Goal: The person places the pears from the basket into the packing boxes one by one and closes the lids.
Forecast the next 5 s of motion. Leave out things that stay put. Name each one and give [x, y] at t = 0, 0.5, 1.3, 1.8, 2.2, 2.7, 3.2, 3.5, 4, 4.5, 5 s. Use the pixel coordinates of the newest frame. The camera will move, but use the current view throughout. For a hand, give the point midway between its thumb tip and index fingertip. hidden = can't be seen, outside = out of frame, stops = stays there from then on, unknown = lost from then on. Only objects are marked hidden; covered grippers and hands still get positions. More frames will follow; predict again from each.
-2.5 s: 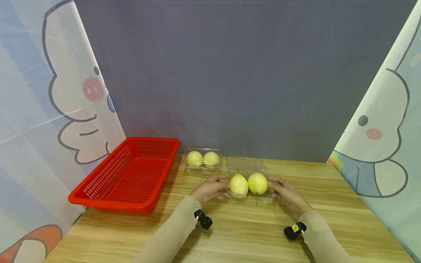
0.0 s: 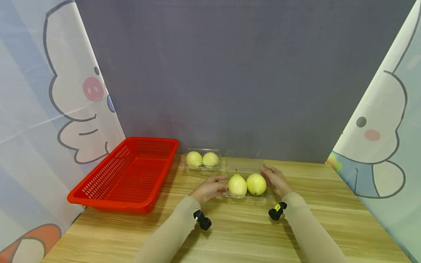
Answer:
right hand: [265, 169] [266, 167] [268, 163] [272, 160] [274, 160] [273, 164] [271, 163] [271, 167] [269, 172] stops

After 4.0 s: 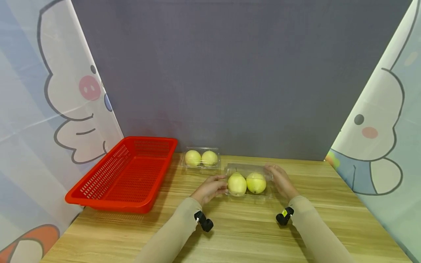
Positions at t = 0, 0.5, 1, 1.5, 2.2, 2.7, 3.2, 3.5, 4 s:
right hand: [268, 170] [268, 172] [266, 172] [265, 172] [264, 173] [265, 172] [266, 172] [270, 174] [275, 186]

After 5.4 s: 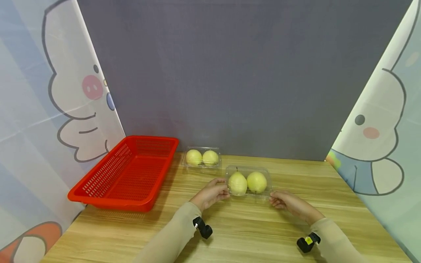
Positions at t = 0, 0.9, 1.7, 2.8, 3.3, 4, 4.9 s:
left hand: [228, 188] [228, 188] [228, 188] [228, 182] [237, 182] stops
right hand: [272, 201] [271, 202] [271, 202] [272, 202] [271, 202] [271, 201] [276, 186]

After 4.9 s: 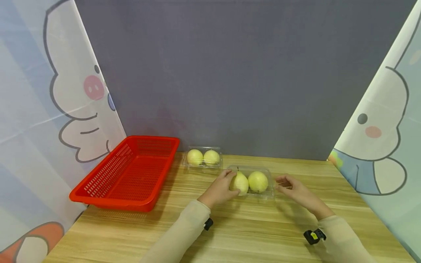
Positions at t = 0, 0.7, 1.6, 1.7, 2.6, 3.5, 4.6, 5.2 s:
clear plastic box with two pears: [249, 183] [249, 182] [249, 180] [249, 179] [246, 172] [244, 165] [241, 161] [241, 160]
left hand: [239, 184] [239, 184] [239, 183] [238, 182] [237, 175] [236, 168] [233, 163] [232, 164]
right hand: [278, 186] [266, 189] [265, 190] [265, 188] [262, 180] [259, 172] [257, 167] [257, 166]

